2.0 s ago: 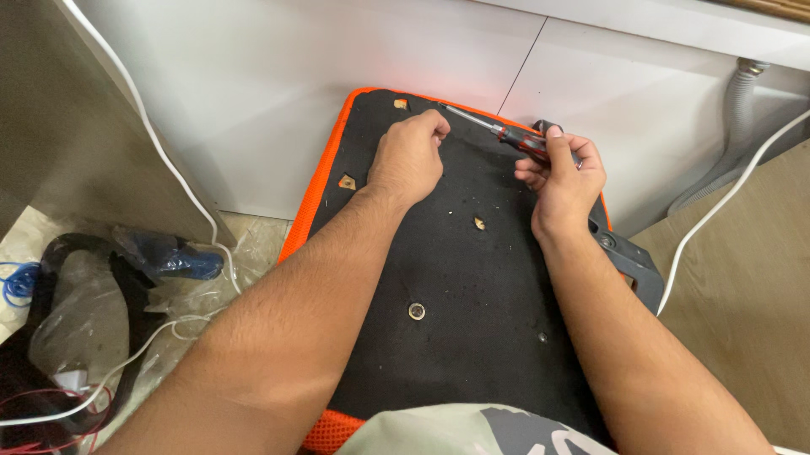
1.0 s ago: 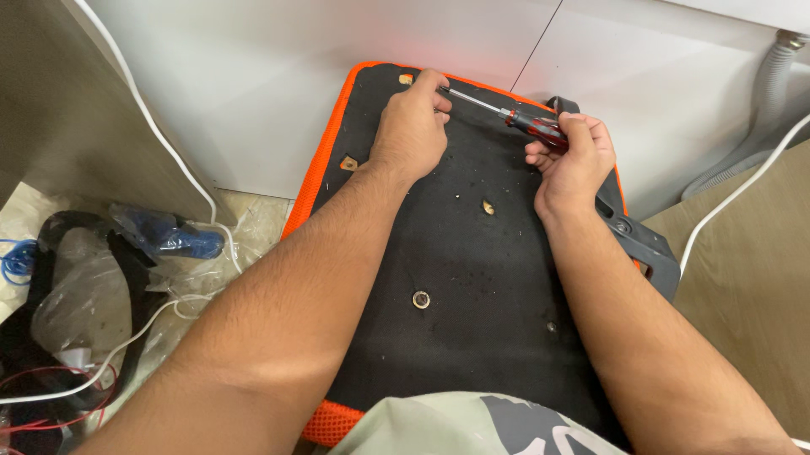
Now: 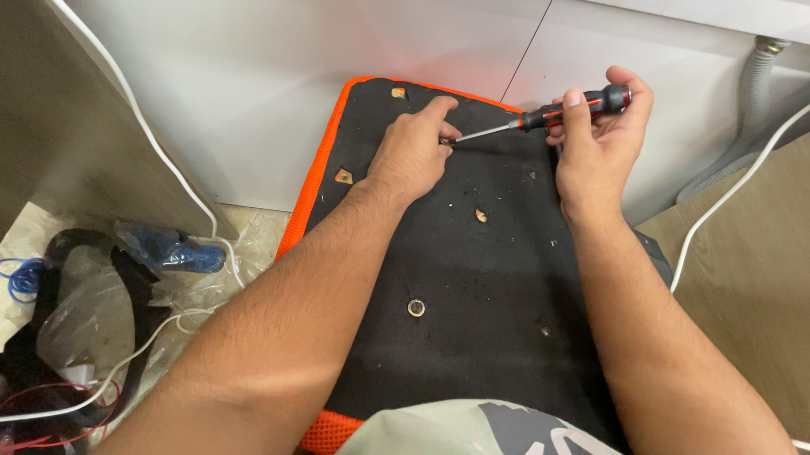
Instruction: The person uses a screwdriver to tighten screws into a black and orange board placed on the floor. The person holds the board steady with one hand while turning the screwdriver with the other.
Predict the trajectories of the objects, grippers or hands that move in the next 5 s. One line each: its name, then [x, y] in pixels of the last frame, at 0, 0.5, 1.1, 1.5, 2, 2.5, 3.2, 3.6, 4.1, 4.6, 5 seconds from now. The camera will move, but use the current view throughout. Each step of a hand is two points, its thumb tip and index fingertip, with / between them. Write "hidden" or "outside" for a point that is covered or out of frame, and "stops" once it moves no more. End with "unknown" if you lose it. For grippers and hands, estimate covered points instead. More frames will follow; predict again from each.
black and red screwdriver: [547, 116] [545, 111] [536, 111] [533, 114] [534, 116] [538, 121] [538, 136] [538, 142] [539, 145] [532, 145] [530, 162]
left hand: [446, 147]/[453, 107] [447, 147]/[458, 110] [446, 149]/[461, 113] [450, 157]/[439, 120] [447, 160]/[441, 147] [437, 152]/[444, 134] [436, 159]/[436, 139] [434, 159]/[435, 154] [440, 152]/[447, 153] [428, 150]/[441, 151] [430, 152]/[442, 151]
right hand: [573, 93]/[607, 72] [568, 89]/[609, 66] [554, 90]/[598, 63] [554, 94]/[596, 65] [556, 97]/[597, 66] [561, 101]/[600, 73] [565, 115]/[587, 106] [565, 123]/[586, 116] [575, 130]/[587, 121] [563, 132]/[577, 125] [547, 160]/[557, 157]

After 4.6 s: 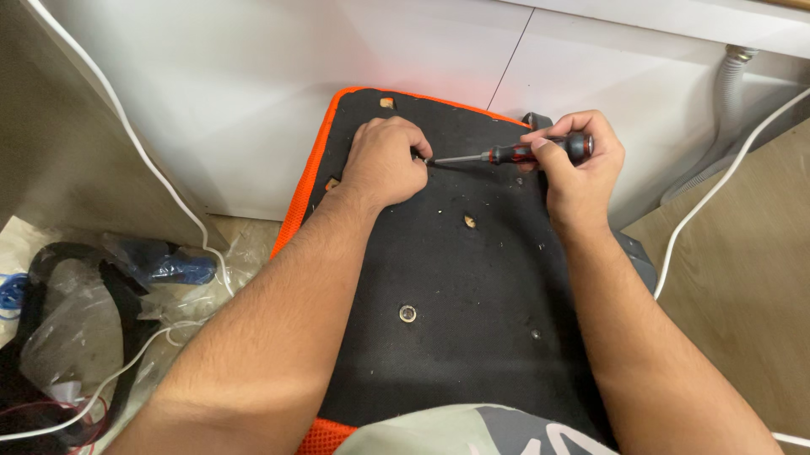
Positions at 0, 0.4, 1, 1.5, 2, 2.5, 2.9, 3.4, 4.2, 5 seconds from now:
black and red screwdriver: [514, 153] [513, 170] [514, 184] [514, 188] [512, 194] [513, 192] [511, 195] [513, 194] [511, 187] [517, 170]
right hand: [542, 139]/[556, 133] [528, 167]/[538, 164] [517, 197]/[541, 184] [516, 204]/[534, 194] [510, 207]/[528, 199] [509, 207]/[528, 197] [508, 215]/[527, 200] [506, 210]/[525, 198] [513, 196]/[535, 175] [536, 165]/[547, 153]

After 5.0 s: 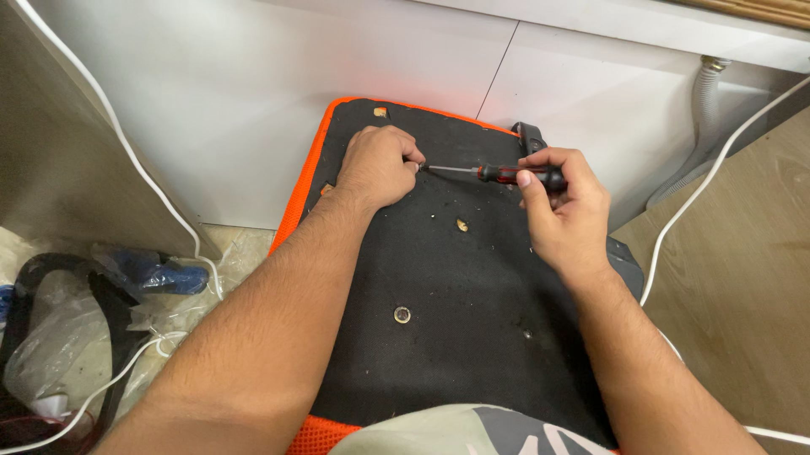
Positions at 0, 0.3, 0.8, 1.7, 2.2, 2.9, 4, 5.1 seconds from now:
right hand: [520, 170]/[530, 159] [519, 183]/[538, 153] [523, 185]/[541, 155] [520, 179]/[542, 155] [528, 180]/[556, 163] [529, 179]/[554, 163] [528, 184]/[555, 166] [530, 152]/[551, 142]

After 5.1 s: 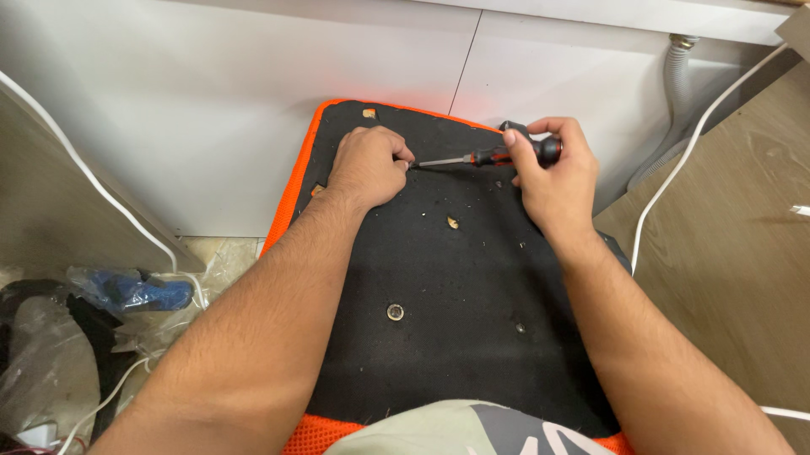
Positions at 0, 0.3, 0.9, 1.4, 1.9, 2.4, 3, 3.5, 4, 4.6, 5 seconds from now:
black and red screwdriver: [494, 155] [485, 125] [477, 135] [483, 126] [469, 152] [448, 164] [459, 131] [453, 130] [463, 132] [456, 127] [449, 120]
small black screw: [414, 166] [413, 165] [404, 161] [399, 146] [390, 147] [377, 141] [387, 143] [383, 141] [392, 135] [383, 131] [372, 133]
small metal nut: [407, 166] [406, 167] [398, 156] [391, 146] hidden hidden hidden hidden hidden [372, 139] [362, 140]
left hand: [402, 166]/[408, 165] [399, 169]/[407, 164] [404, 167]/[401, 164] [405, 150]/[397, 147] [391, 158]/[394, 150] [371, 143]/[377, 139] [375, 154]/[380, 145] [369, 154]/[372, 152] [371, 147]/[371, 140] [372, 147]/[369, 139] [364, 148]/[363, 141]
right hand: [512, 142]/[531, 132] [496, 101]/[514, 83] [494, 120]/[520, 100] [508, 107]/[535, 92] [492, 145]/[502, 140] [454, 172]/[463, 161] [483, 117]/[496, 111] [478, 117]/[495, 108] [489, 120]/[508, 112] [481, 115]/[501, 106] [477, 105]/[493, 94]

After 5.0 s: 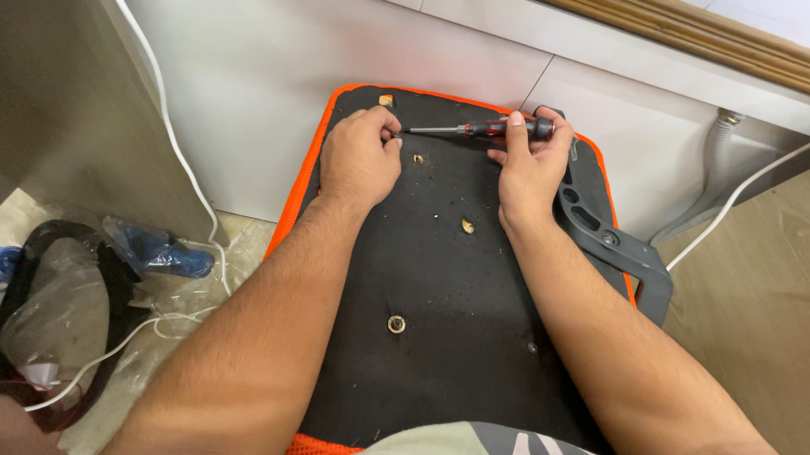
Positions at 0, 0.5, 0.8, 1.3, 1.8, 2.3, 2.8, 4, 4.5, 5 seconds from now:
black and red screwdriver: [486, 129] [482, 138] [482, 139] [511, 111] [506, 125] [479, 121] [503, 96] [495, 97] stops
small black screw: [405, 130] [403, 142] [403, 142] [431, 123] [425, 131] [410, 130] [421, 124] [421, 130] [422, 132] [426, 136]
small metal nut: [394, 135] [394, 144] [396, 144] [408, 135] [419, 126] [408, 127] [415, 128] [419, 135] [419, 134] hidden
left hand: [395, 143]/[395, 136] [393, 152]/[395, 144] [396, 151]/[395, 144] [417, 124]/[414, 112] [414, 132]/[420, 121] [405, 132]/[412, 122] [412, 135]/[414, 124] [417, 138]/[421, 126] stops
right hand: [517, 118]/[535, 110] [513, 127]/[528, 120] [513, 128]/[528, 123] [542, 92]/[569, 89] [542, 113]/[553, 114] [498, 110]/[527, 98] [522, 77]/[560, 54] [508, 76]/[550, 46] [507, 74]/[547, 51] [513, 77]/[535, 58]

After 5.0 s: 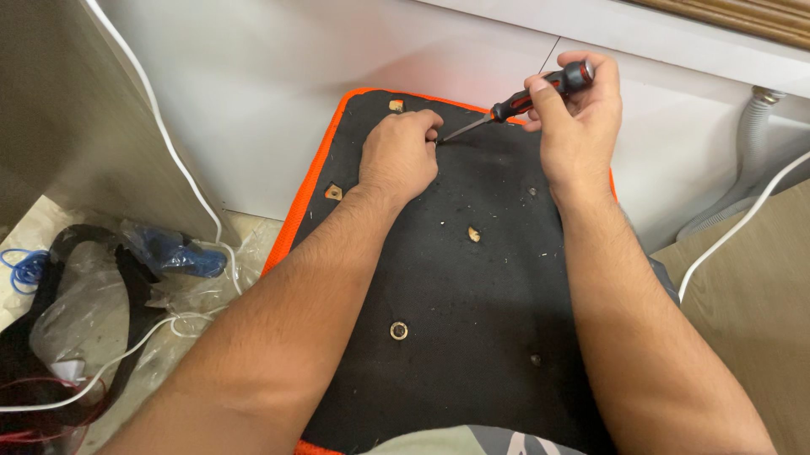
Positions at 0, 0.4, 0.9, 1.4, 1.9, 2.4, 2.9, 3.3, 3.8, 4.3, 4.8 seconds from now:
black and red screwdriver: [518, 104] [530, 129] [530, 141] [531, 116] [535, 118] [546, 126] [548, 116] [549, 118] [542, 116] [536, 119] [529, 116]
small black screw: [440, 142] [442, 142] [441, 143] [444, 139] [447, 142] [467, 184] [477, 168] [476, 169] [459, 148] stops
left hand: [430, 142]/[437, 125] [429, 143]/[440, 123] [428, 144]/[440, 125] [431, 145]/[444, 126] [433, 140]/[449, 124] [446, 152]/[457, 135] [446, 151]/[458, 131] [442, 145]/[450, 128] [449, 156]/[457, 148] stops
right hand: [536, 78]/[561, 55] [558, 106]/[569, 103] [561, 127]/[563, 120] [565, 106]/[585, 76] [568, 93]/[592, 69] [577, 78]/[599, 54] [582, 68]/[600, 39] [597, 49]/[583, 74] [661, 54]/[597, 78] [640, 57]/[581, 86] [637, 51]/[583, 71]

